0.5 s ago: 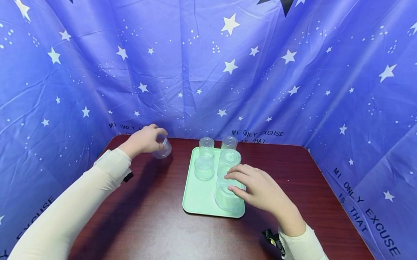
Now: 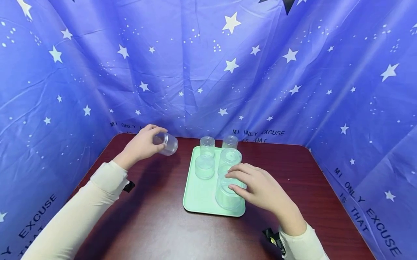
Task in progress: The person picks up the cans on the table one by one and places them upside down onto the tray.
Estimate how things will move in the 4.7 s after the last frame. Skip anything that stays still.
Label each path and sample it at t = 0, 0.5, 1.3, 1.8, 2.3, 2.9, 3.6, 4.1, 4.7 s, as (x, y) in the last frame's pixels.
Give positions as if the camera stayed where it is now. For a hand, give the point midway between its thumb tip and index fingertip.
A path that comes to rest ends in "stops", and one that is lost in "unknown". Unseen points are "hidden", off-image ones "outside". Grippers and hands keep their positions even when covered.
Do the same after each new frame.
clear plastic jar: (166, 144) (174, 140) (185, 154) (192, 158) (199, 161) (203, 163) stops
left hand: (171, 138) (178, 137) (184, 152) (189, 156) (195, 161) (197, 162) stops

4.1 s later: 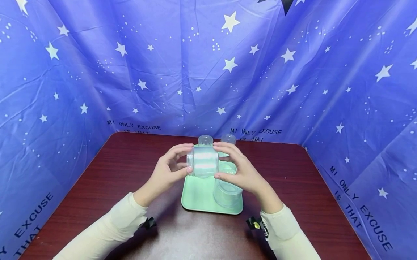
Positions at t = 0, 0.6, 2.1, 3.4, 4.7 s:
clear plastic jar: (203, 162) (203, 162) (201, 168) (200, 173) (200, 180)
left hand: (197, 160) (197, 161) (188, 162) (188, 170) (190, 178)
right hand: (220, 163) (220, 164) (212, 169) (204, 172) (201, 180)

